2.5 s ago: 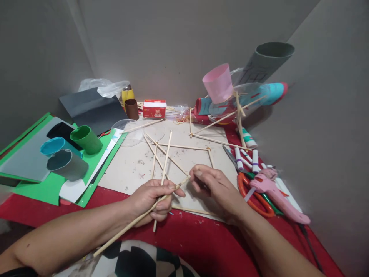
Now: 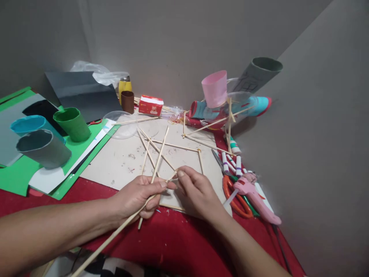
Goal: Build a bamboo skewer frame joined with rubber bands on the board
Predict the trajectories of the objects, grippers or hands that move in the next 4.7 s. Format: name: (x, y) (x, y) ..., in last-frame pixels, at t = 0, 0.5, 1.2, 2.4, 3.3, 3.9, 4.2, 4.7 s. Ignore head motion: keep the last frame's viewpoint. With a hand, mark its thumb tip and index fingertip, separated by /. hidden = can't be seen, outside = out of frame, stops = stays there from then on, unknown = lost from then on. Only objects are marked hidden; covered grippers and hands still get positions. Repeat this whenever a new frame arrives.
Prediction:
bamboo skewer: (130, 220) (139, 213) (135, 211) (154, 220) stops
bamboo skewer: (155, 175) (155, 176) (157, 174) (162, 181) (165, 184) (166, 192) (183, 192) (189, 185)
left hand: (170, 182)/(177, 189) (170, 184)/(173, 195) (174, 183)/(183, 191) (168, 178)/(173, 183) (170, 178)/(163, 185) (173, 182)/(166, 190) (159, 164)/(156, 152) (167, 190)/(176, 187)
right hand: (177, 170)/(177, 183) (176, 175)/(185, 192) (181, 177)/(190, 190) (195, 165)/(188, 163) (168, 189)/(177, 210) (166, 198)/(176, 219) (181, 189)/(191, 212) (190, 187)/(192, 202)

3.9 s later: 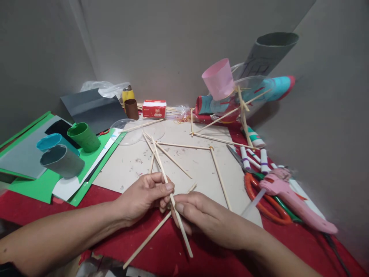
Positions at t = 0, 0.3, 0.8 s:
bamboo skewer: (171, 195) (187, 195) (194, 187)
left hand: (176, 185)/(172, 194) (160, 167)/(157, 155) (171, 193)/(182, 190)
right hand: (171, 202)/(184, 225) (184, 192)/(198, 217) (192, 190)/(197, 206)

